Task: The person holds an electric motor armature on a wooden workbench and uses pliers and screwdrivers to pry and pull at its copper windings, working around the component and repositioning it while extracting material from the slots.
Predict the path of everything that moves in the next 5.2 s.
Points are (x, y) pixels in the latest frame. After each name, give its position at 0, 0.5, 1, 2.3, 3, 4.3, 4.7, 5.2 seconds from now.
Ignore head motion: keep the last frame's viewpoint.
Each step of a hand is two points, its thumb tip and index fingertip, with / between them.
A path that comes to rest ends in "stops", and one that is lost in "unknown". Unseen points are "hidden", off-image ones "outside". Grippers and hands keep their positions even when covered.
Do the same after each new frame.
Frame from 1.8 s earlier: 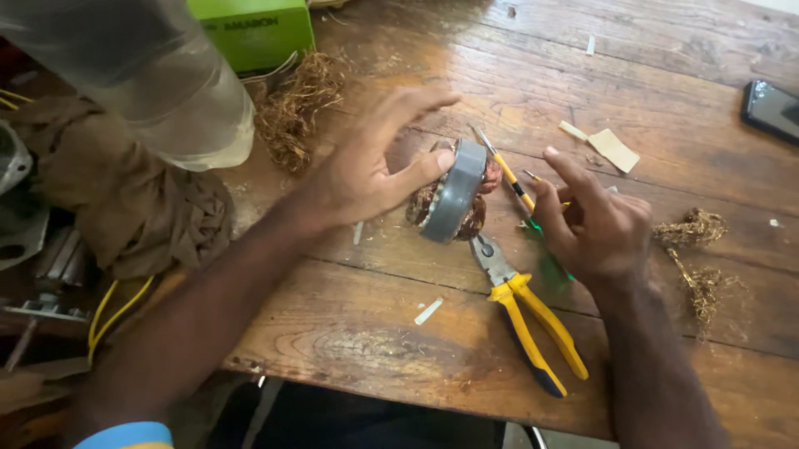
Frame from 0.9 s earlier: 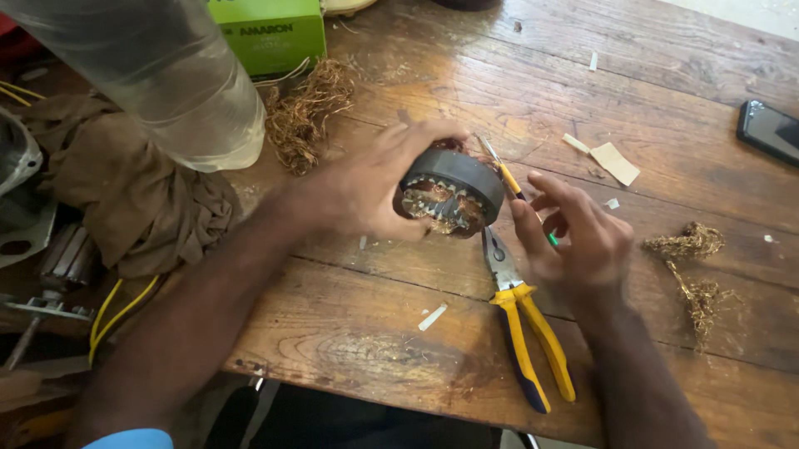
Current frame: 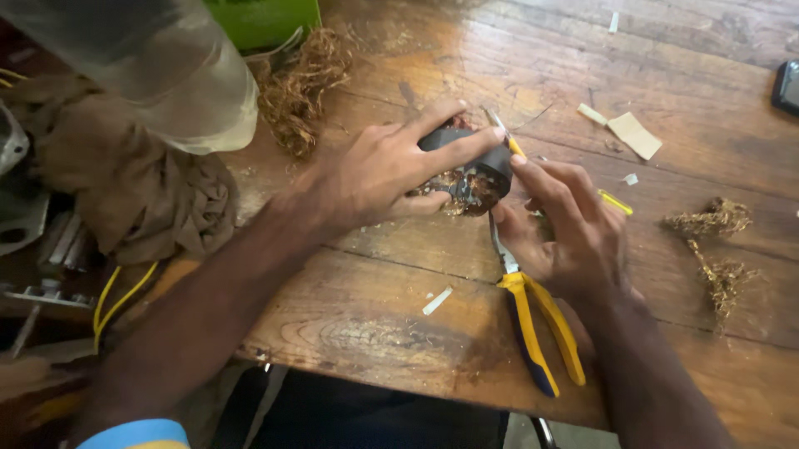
yellow-handled pliers: (517, 284) (517, 284) (517, 284) (517, 284) (517, 284) (550, 286) (510, 253) (505, 250)
left hand: (449, 204)/(502, 132) (458, 198)/(503, 124) (464, 192)/(505, 132) (469, 201)/(507, 130) (477, 204)/(504, 134) (447, 223)/(497, 128) stops
right hand: (498, 207)/(518, 160) (504, 204)/(534, 181) (495, 213)/(514, 208) (458, 199)/(461, 176) (452, 209)/(451, 175) (561, 329)/(570, 309) (508, 315)/(530, 273) (502, 312)/(523, 275)

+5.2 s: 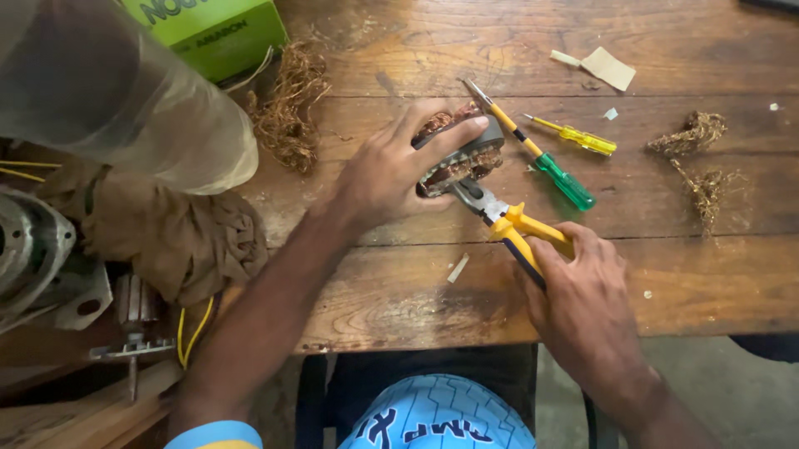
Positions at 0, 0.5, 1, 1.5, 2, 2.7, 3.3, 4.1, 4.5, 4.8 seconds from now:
gray motor stator with copper windings: (458, 152) (460, 148) (458, 149) (452, 142) (459, 149) (459, 149) (458, 150) (447, 145) (432, 137) (425, 137)
yellow-handled pliers: (511, 223) (505, 223) (508, 222) (507, 220) (511, 220) (513, 217) (506, 228) (502, 222) (479, 203) (472, 197)
left hand: (451, 201)/(481, 123) (452, 201)/(481, 122) (458, 199)/(484, 121) (458, 195)/(458, 106) (457, 203)/(478, 121) (460, 200)/(475, 122) (456, 199)/(476, 124) (449, 198)/(464, 114) (424, 190)/(440, 103) (424, 188)/(429, 103)
right hand: (517, 272)/(529, 236) (508, 267)/(529, 248) (514, 263)/(530, 242) (500, 255)/(515, 267) (512, 266)/(534, 244) (521, 248)/(534, 231) (514, 254)/(513, 264) (495, 276)/(495, 251) (494, 256)/(493, 211) (497, 242)/(488, 204)

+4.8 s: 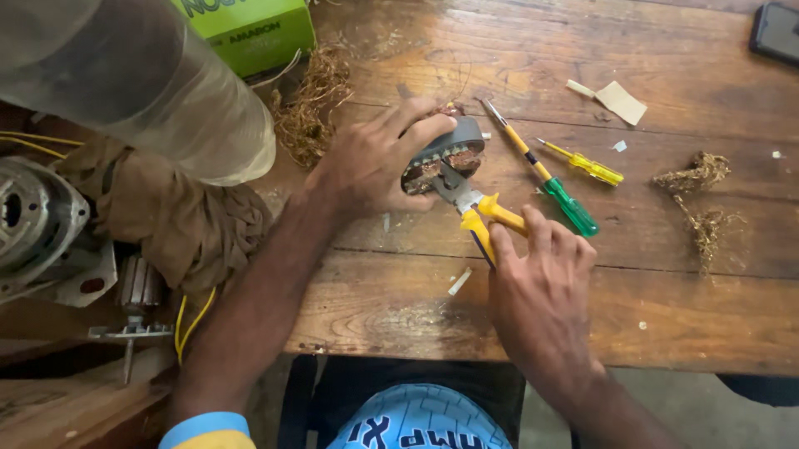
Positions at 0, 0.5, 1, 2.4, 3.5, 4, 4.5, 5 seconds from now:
yellow-handled pliers: (482, 213) (480, 207) (488, 208) (492, 212) (487, 218) (556, 241) (480, 218) (481, 212)
left hand: (435, 200)/(449, 119) (435, 204)/(460, 110) (430, 202)/(456, 109) (443, 204)/(455, 109) (443, 199)/(449, 107) (454, 200)/(457, 114) (445, 143)/(449, 110) (442, 137)/(449, 107)
right hand: (503, 260)/(497, 222) (477, 251)/(502, 237) (494, 251)/(503, 225) (487, 245)/(488, 251) (489, 241)/(488, 250) (546, 286)/(562, 248) (486, 264)/(491, 226) (482, 254)/(506, 243)

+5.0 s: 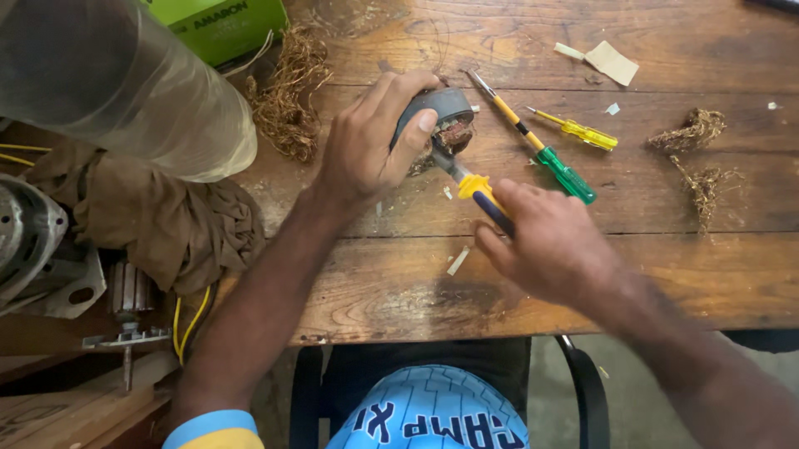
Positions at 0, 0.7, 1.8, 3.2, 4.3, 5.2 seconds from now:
gray motor stator with copper windings: (433, 126) (436, 127) (432, 126) (427, 121) (425, 115) (402, 95)
yellow-handled pliers: (474, 188) (492, 200) (473, 202) (519, 225) (473, 259) (473, 259)
left hand: (428, 112)/(432, 78) (429, 115)/(434, 82) (428, 119)/(431, 84) (420, 116)/(424, 76) (430, 120)/(410, 105) (400, 73)/(380, 83)
right hand: (478, 231)/(502, 218) (483, 223)/(493, 231) (484, 233)/(491, 207) (518, 265)/(536, 240) (428, 185)/(449, 183) (659, 90)/(578, 57)

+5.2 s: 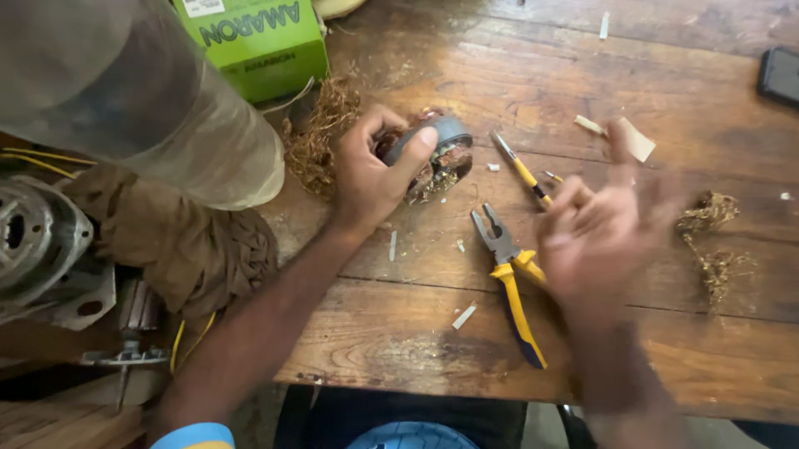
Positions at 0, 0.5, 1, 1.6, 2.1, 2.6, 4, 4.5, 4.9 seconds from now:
gray motor stator with copper windings: (429, 153) (430, 162) (425, 164) (429, 165) (431, 167) (436, 170) (443, 167) (458, 178) (452, 175)
left hand: (430, 134)/(410, 140) (424, 150)/(417, 153) (426, 150)/(419, 168) (428, 152)/(429, 162) (436, 147)/(435, 157) (451, 148)/(438, 174) (445, 162)/(425, 161) (476, 191)/(447, 178) (469, 182)/(444, 169)
right hand: (676, 179)/(599, 137) (457, 234)/(459, 218) (442, 230)/(443, 205) (463, 220)/(469, 201) (461, 216)/(466, 194) (465, 195)/(463, 173) (468, 185)/(476, 160) (472, 196)/(485, 159) (478, 186)/(494, 188)

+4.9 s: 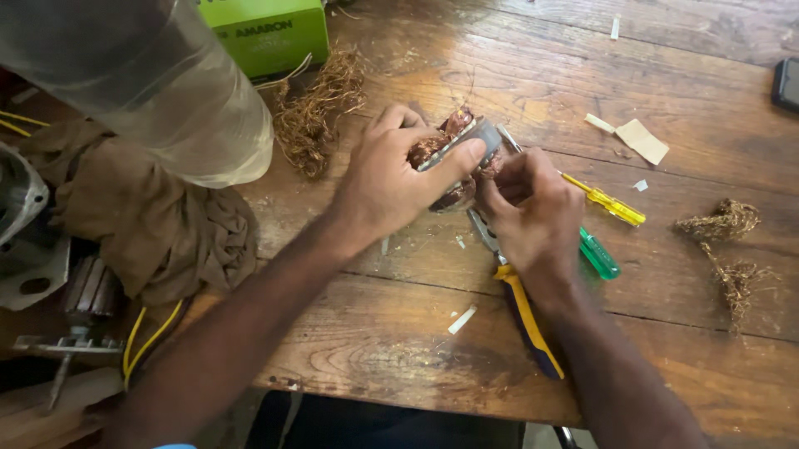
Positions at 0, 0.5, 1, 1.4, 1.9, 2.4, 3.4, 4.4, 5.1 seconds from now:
left hand: (475, 157)/(447, 151) (461, 138)/(435, 161) (456, 130)/(433, 146) (457, 125)/(435, 153) (456, 129)/(433, 145) (458, 123)/(438, 146) (456, 125)/(434, 150) (457, 121)/(439, 144) (453, 123)/(445, 123)
right hand: (483, 173)/(500, 176) (475, 175)/(482, 162) (485, 171)/(485, 163) (482, 166)/(482, 159) (484, 164)/(497, 160) (492, 167)/(505, 153) (487, 166)/(508, 132) (490, 167)/(500, 143) (489, 172)/(497, 144)

